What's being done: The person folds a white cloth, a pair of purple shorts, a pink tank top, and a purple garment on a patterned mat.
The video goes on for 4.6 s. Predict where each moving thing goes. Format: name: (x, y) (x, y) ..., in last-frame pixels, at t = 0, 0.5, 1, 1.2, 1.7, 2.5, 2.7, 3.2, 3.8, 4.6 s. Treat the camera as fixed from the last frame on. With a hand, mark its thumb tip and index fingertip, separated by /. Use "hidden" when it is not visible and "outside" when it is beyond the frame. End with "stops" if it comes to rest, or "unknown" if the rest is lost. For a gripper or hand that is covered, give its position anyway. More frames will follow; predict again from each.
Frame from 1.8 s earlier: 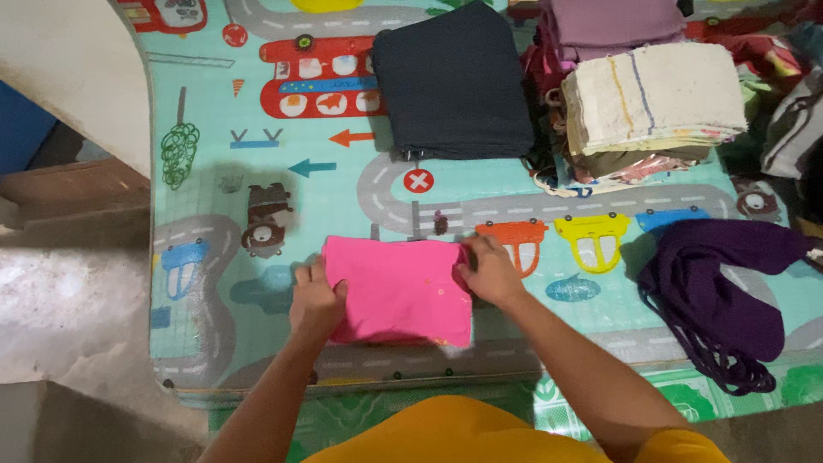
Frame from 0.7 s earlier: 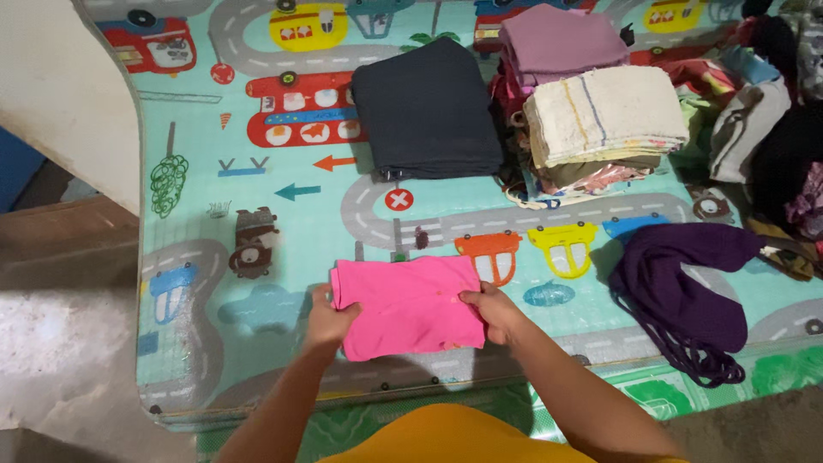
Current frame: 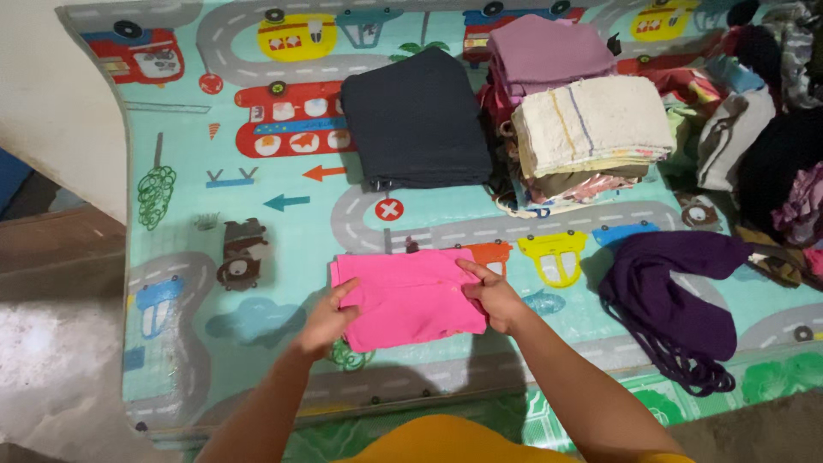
folded pink tank top: (409, 298) (422, 251) (433, 230) (435, 227) (439, 221) (439, 221) (439, 221) (435, 222) (429, 222) (422, 193)
stack of folded dark navy clothes: (417, 121) (417, 121) (417, 121) (417, 121) (420, 113) (416, 95) stops
left hand: (357, 311)/(357, 282) (374, 268)/(373, 241) (382, 244)/(382, 216) (381, 235)/(372, 211) (402, 226)/(389, 190) (381, 209)/(380, 168) (385, 204)/(380, 167) (381, 235)/(362, 208) (378, 262)/(371, 217) (388, 231)/(363, 201)
right hand: (463, 293)/(456, 262) (479, 252)/(471, 221) (486, 231)/(481, 208) (485, 219)/(488, 201) (480, 208)/(477, 192) (460, 200)/(468, 164) (457, 199)/(467, 161) (476, 221)/(485, 195) (482, 228)/(471, 200) (465, 232)/(462, 192)

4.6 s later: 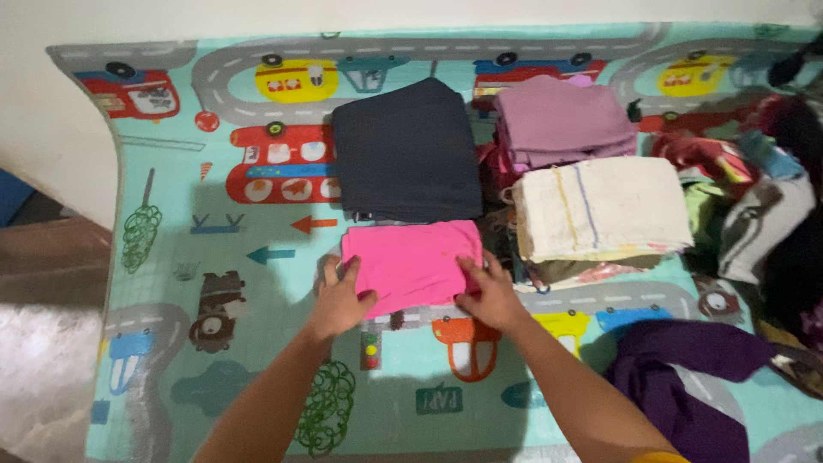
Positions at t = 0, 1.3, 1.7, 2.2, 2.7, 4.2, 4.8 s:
dark purple strappy garment: (671, 379) (671, 379) (671, 379) (610, 391) (503, 409) (451, 397) (450, 408)
left hand: (375, 299)/(352, 261) (373, 359)/(376, 316) (392, 397)/(395, 354) (460, 417)/(461, 380) (463, 403)/(472, 382) (381, 363)/(402, 359) (375, 368)/(384, 356)
right hand: (461, 302)/(460, 258) (529, 361)/(526, 328) (605, 399)/(608, 371) (563, 411)/(556, 399) (505, 422)/(493, 399) (525, 394)/(526, 374) (471, 394)/(480, 386)

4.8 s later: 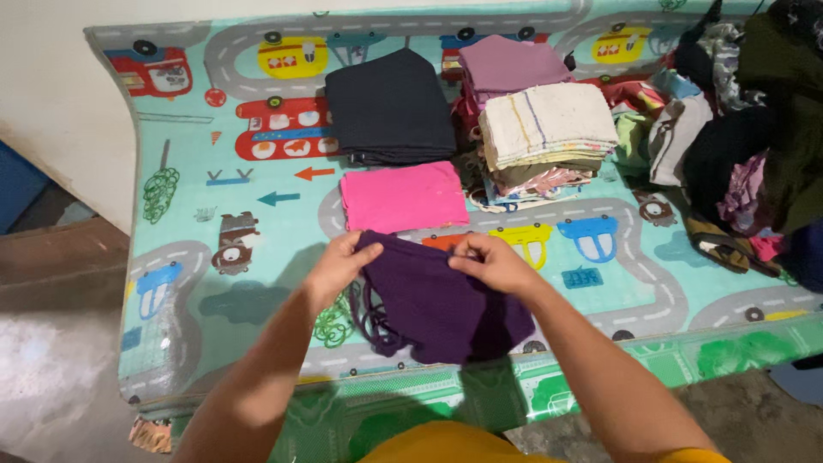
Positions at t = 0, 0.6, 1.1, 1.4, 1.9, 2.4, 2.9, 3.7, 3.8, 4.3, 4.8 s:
dark purple strappy garment: (441, 300) (462, 301) (496, 303) (519, 322) (481, 298) (481, 300) (469, 286) (468, 286) (467, 285) (477, 282) (492, 279)
left hand: (379, 248)/(385, 244) (388, 285)/(387, 267) (427, 295)/(416, 278) (449, 308)/(445, 291) (412, 303)/(399, 310) (444, 361)/(431, 358) (407, 333)/(394, 332) (395, 329)/(390, 333) (394, 330)/(388, 334) (383, 322)/(386, 304) (397, 290)/(387, 272)
right hand: (455, 267)/(462, 265) (513, 293)/(514, 279) (562, 306)/(557, 288) (595, 308)/(565, 288) (567, 272)/(564, 262) (543, 307)/(548, 306) (528, 311)/(524, 301) (513, 295)/(515, 289) (528, 288)/(531, 276) (559, 287)/(545, 282) (584, 296)/(573, 278)

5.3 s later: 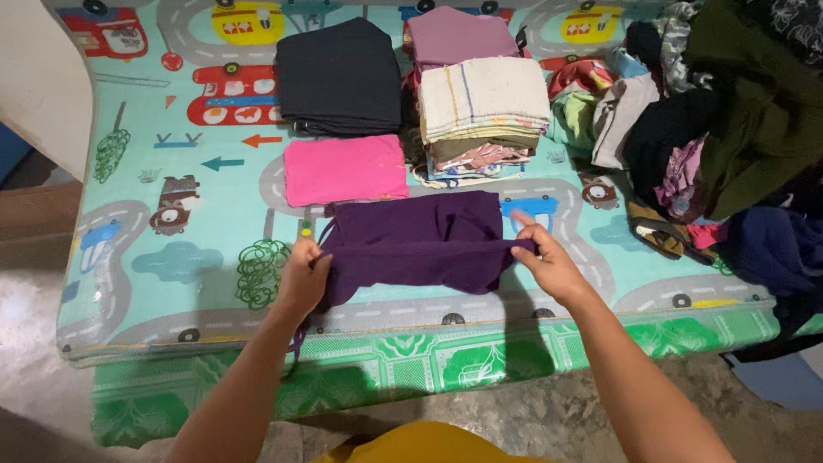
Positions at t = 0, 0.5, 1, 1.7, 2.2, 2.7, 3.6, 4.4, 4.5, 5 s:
dark purple strappy garment: (414, 248) (420, 258) (425, 250) (424, 234) (423, 271) (424, 275) (421, 277) (417, 285) (418, 286) (420, 276)
left hand: (329, 254)/(317, 254) (317, 256)/(311, 250) (335, 265)/(325, 261) (339, 271)/(349, 254) (344, 334)/(335, 319) (345, 309)/(336, 288) (335, 296)/(339, 287) (354, 223)/(354, 220) (350, 226)/(341, 210) (350, 215)/(348, 206)
right hand: (515, 252)/(519, 246) (531, 270)/(536, 260) (538, 222)/(524, 216) (520, 263)/(514, 238) (531, 323)/(522, 319) (529, 313)/(526, 289) (528, 297)/(526, 287) (509, 229)/(508, 223) (508, 229)/(511, 221) (514, 216)/(518, 208)

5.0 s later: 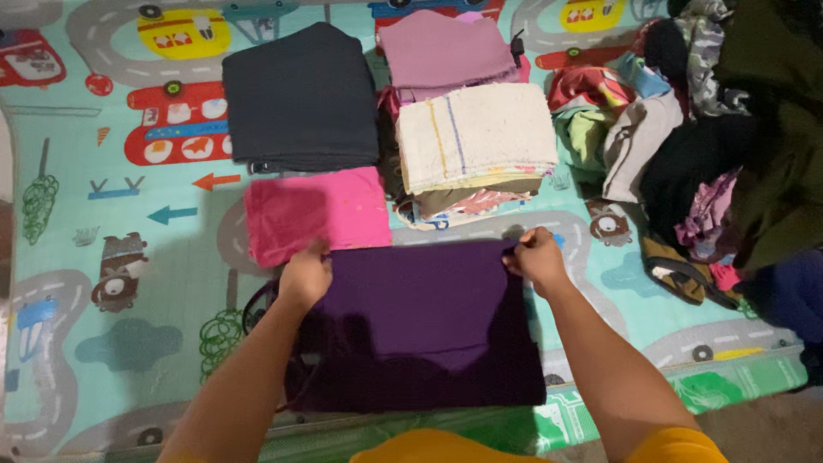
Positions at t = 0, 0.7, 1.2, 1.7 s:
dark purple strappy garment: (411, 328) (408, 347) stops
left hand: (326, 262)/(323, 249) (317, 326)/(319, 315) (329, 366)/(326, 355) (336, 345)/(347, 316)
right hand: (516, 251)/(521, 241) (522, 306)/(525, 294) (524, 340)/(525, 329) (479, 346)/(489, 308)

